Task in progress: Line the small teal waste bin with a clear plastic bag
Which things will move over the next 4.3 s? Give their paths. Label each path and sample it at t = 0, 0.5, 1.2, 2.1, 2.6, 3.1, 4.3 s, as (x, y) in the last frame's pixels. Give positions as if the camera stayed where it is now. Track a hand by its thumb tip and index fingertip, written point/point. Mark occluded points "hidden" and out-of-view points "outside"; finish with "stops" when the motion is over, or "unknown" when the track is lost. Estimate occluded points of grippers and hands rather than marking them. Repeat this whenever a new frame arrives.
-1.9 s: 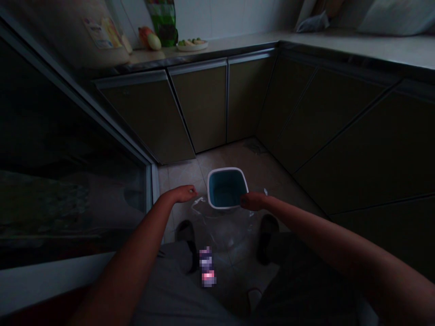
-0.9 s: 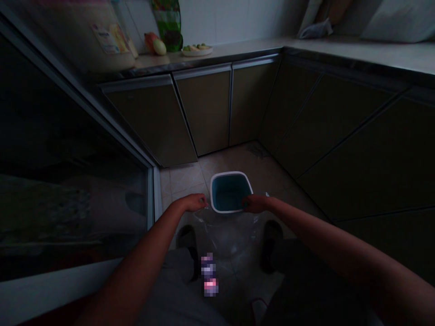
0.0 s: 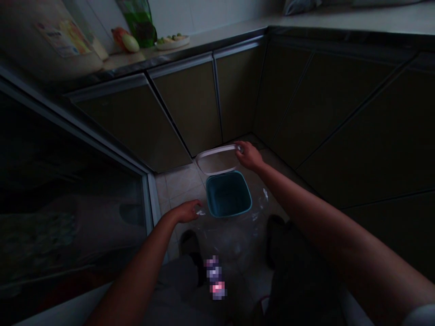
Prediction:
clear plastic bag: (232, 235) (232, 236) (232, 234) (223, 245) (235, 183) outside (232, 191)
left hand: (196, 218)/(202, 208) (195, 218)/(201, 205) (197, 218)/(202, 209) (189, 214)/(184, 218) unknown
right hand: (236, 151)/(234, 143) (238, 146)/(238, 139) (249, 164)/(251, 155) (262, 219)/(270, 223) unknown

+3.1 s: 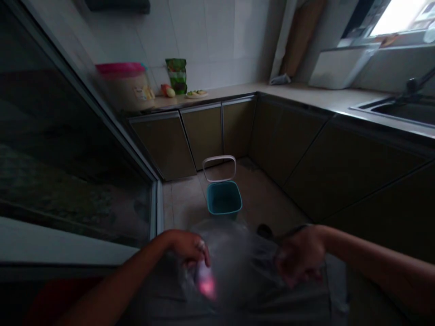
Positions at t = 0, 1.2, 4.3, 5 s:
clear plastic bag: (232, 264) (225, 173) (217, 190) (223, 191)
left hand: (208, 230)/(209, 230) (185, 165)/(190, 151) (198, 183)/(197, 181) (208, 192)/(212, 191)
right hand: (278, 265)/(284, 265) (252, 158)/(250, 139) (225, 188)/(224, 190) (242, 192)/(237, 189)

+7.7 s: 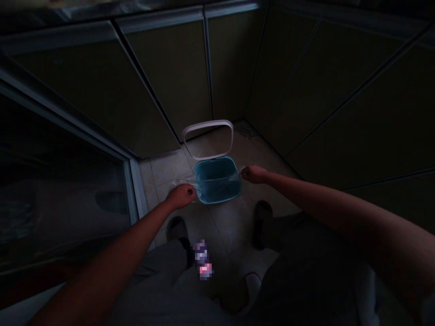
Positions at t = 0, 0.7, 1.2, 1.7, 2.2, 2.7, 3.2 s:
left hand: (194, 194)/(193, 197) (189, 173)/(190, 176) (193, 162)/(194, 163) (195, 167)/(196, 167) (197, 171)/(197, 171) (196, 173)/(197, 173) (184, 148)/(188, 149)
right hand: (244, 177)/(242, 177) (241, 166)/(243, 169) (240, 158)/(242, 163) (238, 162)/(240, 167) (235, 163)/(239, 170) (232, 167)/(238, 173) (235, 147)/(232, 140)

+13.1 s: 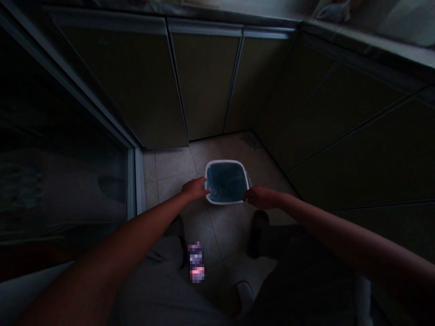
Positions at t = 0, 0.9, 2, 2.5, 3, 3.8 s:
white hinged bin rim: (226, 182) (234, 183) (234, 183) (233, 181) (239, 153) (234, 137)
right hand: (248, 200)/(245, 204) (353, 170)/(390, 115) (244, 199)/(237, 188) (241, 202)/(235, 196) (251, 152)/(248, 152) (241, 146)/(245, 127)

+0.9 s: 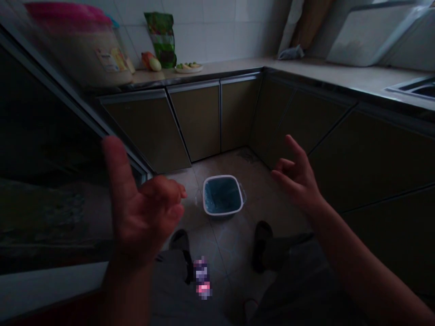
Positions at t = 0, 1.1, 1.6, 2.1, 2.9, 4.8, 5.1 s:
white hinged bin rim: (222, 196) (222, 196) (222, 193) (218, 170) (218, 158) (221, 163) (221, 163)
left hand: (188, 205)/(119, 139) (203, 216)/(203, 205) (208, 216)/(207, 208) (210, 218)/(210, 214) (205, 228)/(205, 219) (193, 183)/(193, 189) (177, 174)/(177, 166)
right hand: (273, 174)/(286, 139) (236, 208)/(231, 200) (234, 212)/(230, 207) (233, 168)/(232, 168) (228, 164)/(230, 148) (246, 175)/(250, 179) (259, 155)/(264, 164)

